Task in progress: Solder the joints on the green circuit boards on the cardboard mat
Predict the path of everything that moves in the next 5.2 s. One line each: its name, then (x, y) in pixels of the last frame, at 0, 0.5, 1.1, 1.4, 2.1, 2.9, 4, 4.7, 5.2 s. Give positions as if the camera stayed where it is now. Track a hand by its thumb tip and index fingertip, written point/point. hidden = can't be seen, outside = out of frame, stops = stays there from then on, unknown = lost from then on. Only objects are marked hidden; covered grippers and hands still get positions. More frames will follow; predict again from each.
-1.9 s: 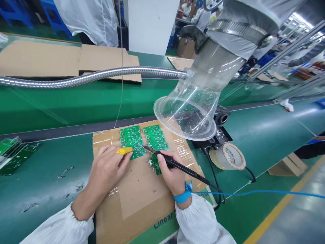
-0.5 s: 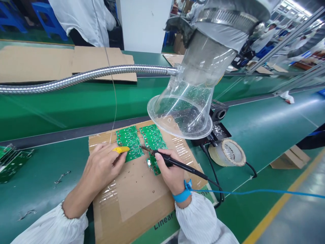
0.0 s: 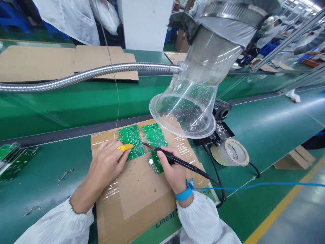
black soldering iron: (172, 157) (171, 157) (171, 156) (170, 140) (168, 147) (167, 148) (166, 146) (168, 142) (157, 139)
thin solder wire: (119, 108) (119, 108) (117, 109) (111, 116) (124, 105) (122, 104) (123, 105) (113, 102) (119, 103)
left hand: (129, 150)/(125, 156) (131, 148)/(126, 155) (127, 145)/(122, 152) (123, 135)/(116, 145) (126, 143)/(125, 146) (126, 141)/(124, 146) (130, 139)/(126, 146) (120, 136)/(113, 144) (117, 141)/(118, 145)
right hand: (159, 151)/(160, 149) (158, 151)/(159, 147) (160, 152)/(160, 149) (161, 139)/(161, 137) (156, 142)/(155, 141) (155, 143)/(154, 141) (154, 141)/(156, 138) (158, 138)/(159, 136) (147, 136)/(148, 135)

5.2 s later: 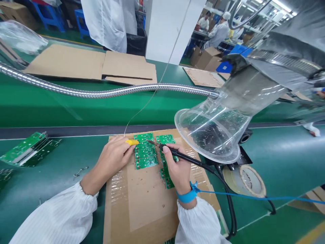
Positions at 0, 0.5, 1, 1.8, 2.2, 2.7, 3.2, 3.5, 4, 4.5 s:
black soldering iron: (175, 152) (174, 152) (173, 153) (174, 143) (172, 143) (171, 144) (171, 144) (177, 142) (182, 151) (180, 153)
thin solder wire: (141, 110) (142, 109) (142, 109) (148, 100) (148, 102) (147, 102) (147, 100) (145, 98) (147, 102) (144, 103)
left hand: (134, 146)/(133, 150) (136, 145)/(133, 149) (136, 145)/(132, 150) (138, 135)/(132, 139) (138, 136)/(130, 143) (138, 136)/(131, 142) (139, 135)/(133, 140) (135, 133)/(131, 140) (147, 138)/(139, 143) (149, 140)/(142, 145)
right hand: (165, 147)/(165, 146) (165, 147)/(165, 146) (163, 148)/(164, 147) (164, 136)/(164, 135) (162, 138)/(161, 137) (161, 138)/(161, 138) (161, 138)/(160, 137) (169, 137)/(167, 136) (173, 146)/(172, 144) (170, 147)/(168, 145)

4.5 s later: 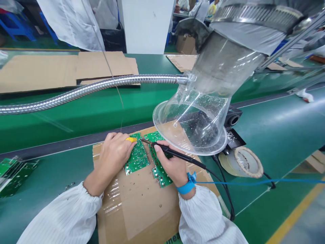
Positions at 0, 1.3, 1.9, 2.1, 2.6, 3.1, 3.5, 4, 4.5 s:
black soldering iron: (168, 150) (167, 146) (167, 146) (166, 145) (168, 143) (236, 165) (287, 138) (246, 128) (246, 128)
thin solder wire: (122, 104) (126, 104) (125, 103) (125, 103) (120, 89) (108, 102) (96, 124) (124, 108) (124, 108)
left hand: (136, 142)/(129, 148) (134, 139)/(127, 143) (135, 137)/(128, 143) (135, 136)/(129, 142) (118, 128)/(117, 131) (104, 146)/(106, 133) (99, 147)/(106, 144) (98, 153)/(92, 165) (48, 241)/outside
right hand: (156, 146)/(154, 144) (158, 144)/(157, 140) (157, 143)/(156, 139) (156, 143)/(156, 139) (161, 141)/(159, 138) (242, 160)/(227, 155) (277, 129)/(267, 128) (232, 147)/(223, 144) (128, 221)/(125, 224)

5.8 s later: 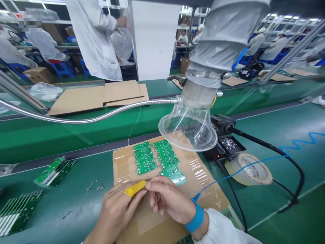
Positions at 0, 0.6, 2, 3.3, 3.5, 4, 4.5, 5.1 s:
small green circuit board: (145, 161) (145, 161) (145, 161) (145, 161) (145, 161) (145, 161) (145, 161) (144, 168)
small green circuit board: (144, 155) (144, 155) (144, 155) (144, 155) (144, 155) (144, 155) (144, 155) (144, 162)
small black component: hidden hidden hidden (62, 219) (66, 219) (136, 187) (141, 186) hidden
left hand: (141, 192)/(145, 188) (141, 185)/(141, 195) (132, 177)/(138, 177) (57, 229)/(52, 240) (60, 226)/(57, 235) (135, 186)/(132, 200) (139, 192)/(140, 188) (134, 173)/(136, 171)
right hand: (145, 182)/(149, 192) (145, 186)/(143, 188) (145, 185)/(144, 171) (146, 188)/(143, 179) (146, 193)/(140, 189) (138, 187)/(136, 186) (142, 184)/(142, 188) (142, 177)/(143, 166)

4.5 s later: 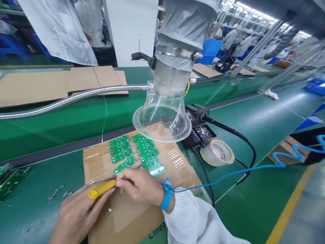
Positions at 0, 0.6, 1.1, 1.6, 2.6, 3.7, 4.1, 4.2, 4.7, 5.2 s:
small green circuit board: (122, 155) (122, 164) (121, 166) stops
small green circuit board: (120, 150) (121, 159) (120, 160) stops
small green circuit board: (119, 144) (119, 144) (119, 144) (119, 144) (119, 144) (119, 144) (118, 150) (119, 152) (118, 156) (119, 157)
small black component: hidden hidden hidden hidden (58, 223) (117, 182) hidden hidden hidden hidden
left hand: (111, 193)/(114, 188) (109, 172)/(111, 169) (108, 171)/(114, 170) (111, 172)/(113, 174) (69, 206)/(74, 208) (108, 187)/(111, 184) (107, 158)/(107, 159) (108, 159)/(109, 157) (109, 164)/(111, 162) (107, 165)/(113, 165)
right hand: (117, 182)/(117, 187) (118, 175)/(119, 163) (117, 178)/(118, 161) (118, 178)/(118, 162) (111, 194)/(107, 185) (122, 176)/(119, 180) (116, 162)/(119, 148) (115, 165)/(119, 150) (114, 173)/(117, 155) (115, 172)/(117, 155)

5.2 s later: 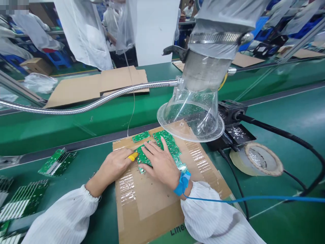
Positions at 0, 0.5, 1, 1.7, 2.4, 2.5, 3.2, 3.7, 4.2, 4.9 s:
small black component: hidden hidden hidden hidden (99, 182) (102, 182) (137, 167) (141, 168) (144, 169) (140, 168)
left hand: (132, 156)/(136, 158) (94, 189)/(91, 193) (79, 184)/(73, 197) (90, 173)/(86, 184) (103, 177)/(95, 191) (107, 178)/(100, 191) (138, 162)/(131, 173) (138, 168)/(137, 169) (137, 169)/(140, 168) (138, 166)/(140, 170)
right hand: (139, 164)/(140, 149) (139, 162)/(140, 149) (141, 165)/(136, 166) (140, 168)/(134, 167) (140, 170)/(134, 169) (140, 169)/(134, 169) (138, 169)/(136, 168) (142, 163)/(143, 168) (146, 161)/(141, 167) (141, 163)/(145, 172)

